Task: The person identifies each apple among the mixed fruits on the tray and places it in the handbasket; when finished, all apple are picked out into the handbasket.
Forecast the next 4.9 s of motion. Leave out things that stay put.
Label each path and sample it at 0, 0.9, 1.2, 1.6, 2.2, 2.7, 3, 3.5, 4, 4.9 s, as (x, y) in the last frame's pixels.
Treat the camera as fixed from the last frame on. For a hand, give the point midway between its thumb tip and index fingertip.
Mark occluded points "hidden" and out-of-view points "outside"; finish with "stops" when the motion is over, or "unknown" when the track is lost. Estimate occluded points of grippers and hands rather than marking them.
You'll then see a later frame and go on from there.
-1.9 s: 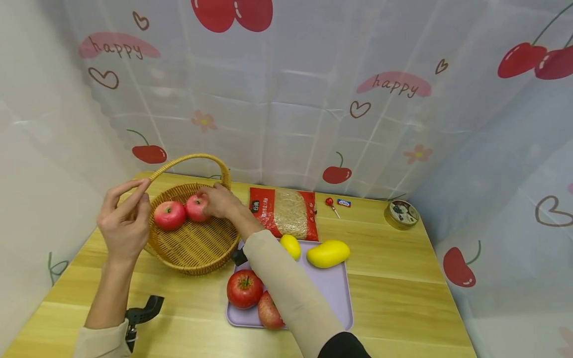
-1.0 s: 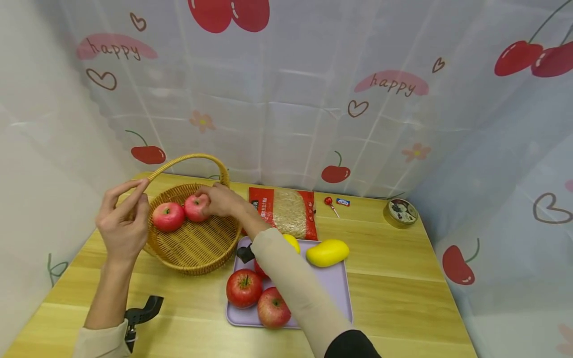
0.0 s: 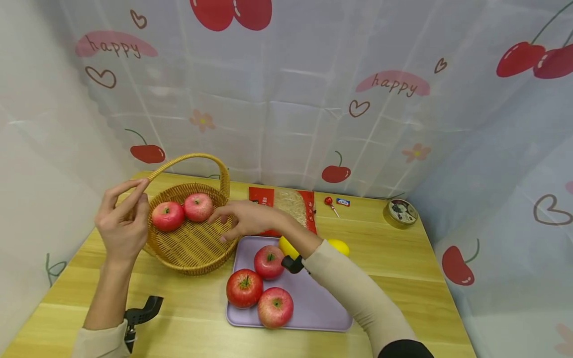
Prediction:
right hand: (217, 234) (268, 272) (278, 285) (279, 304) (273, 309) stops

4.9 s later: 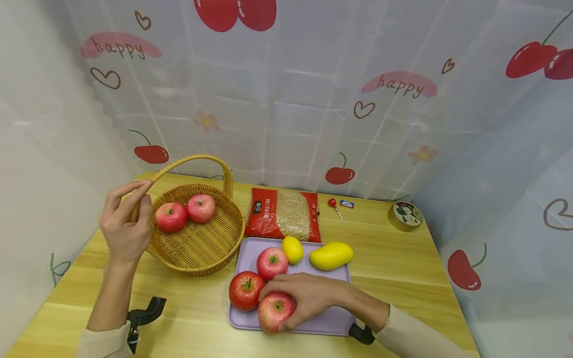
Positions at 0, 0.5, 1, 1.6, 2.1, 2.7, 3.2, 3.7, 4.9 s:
pink-yellow streaked apple: (277, 311) (274, 310) (269, 308) (262, 307) (256, 304) (245, 295) (233, 283) (229, 262) (222, 235)
right hand: (273, 314) (270, 312) (265, 310) (259, 309) (253, 308) (241, 298) (228, 286) (225, 264) (217, 234)

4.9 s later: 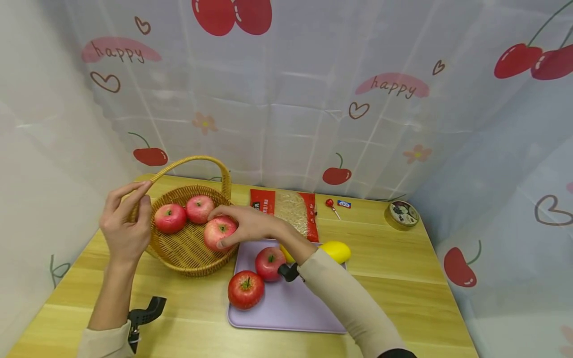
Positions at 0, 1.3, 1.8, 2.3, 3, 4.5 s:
pink-yellow streaked apple: (221, 234) (213, 220) (211, 220) stops
right hand: (215, 234) (207, 217) (204, 218) (203, 219) (203, 218) (205, 213)

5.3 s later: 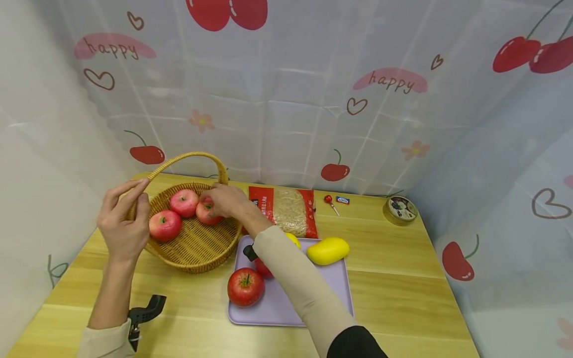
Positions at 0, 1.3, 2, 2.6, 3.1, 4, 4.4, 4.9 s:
right hand: (206, 210) (208, 208) (231, 232) (260, 253) (265, 258) (265, 264) stops

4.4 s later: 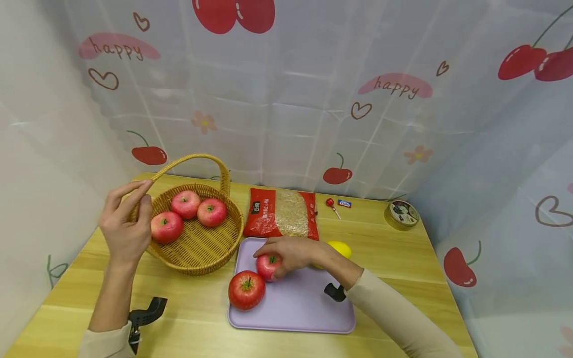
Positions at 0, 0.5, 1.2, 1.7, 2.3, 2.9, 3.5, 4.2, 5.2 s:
pinkish-red apple: (270, 265) (271, 264) (271, 265) (270, 261) (267, 259) (266, 255) (263, 250) (256, 244) (230, 239)
right hand: (266, 268) (266, 268) (266, 268) (265, 263) (264, 261) (262, 257) (259, 251) (251, 243) (225, 240)

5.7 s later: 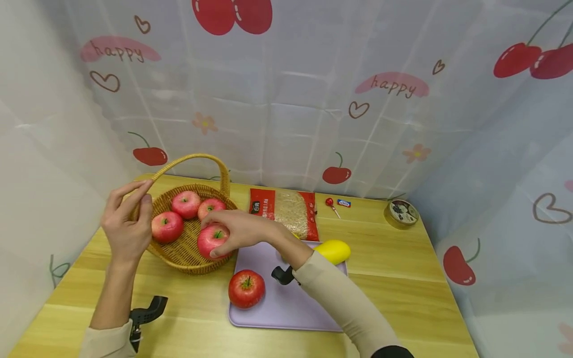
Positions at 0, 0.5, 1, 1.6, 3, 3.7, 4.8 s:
pinkish-red apple: (214, 243) (206, 244) (197, 245) (180, 242) (181, 246) stops
right hand: (210, 242) (202, 244) (193, 246) (171, 241) (178, 242) (177, 242) (201, 238)

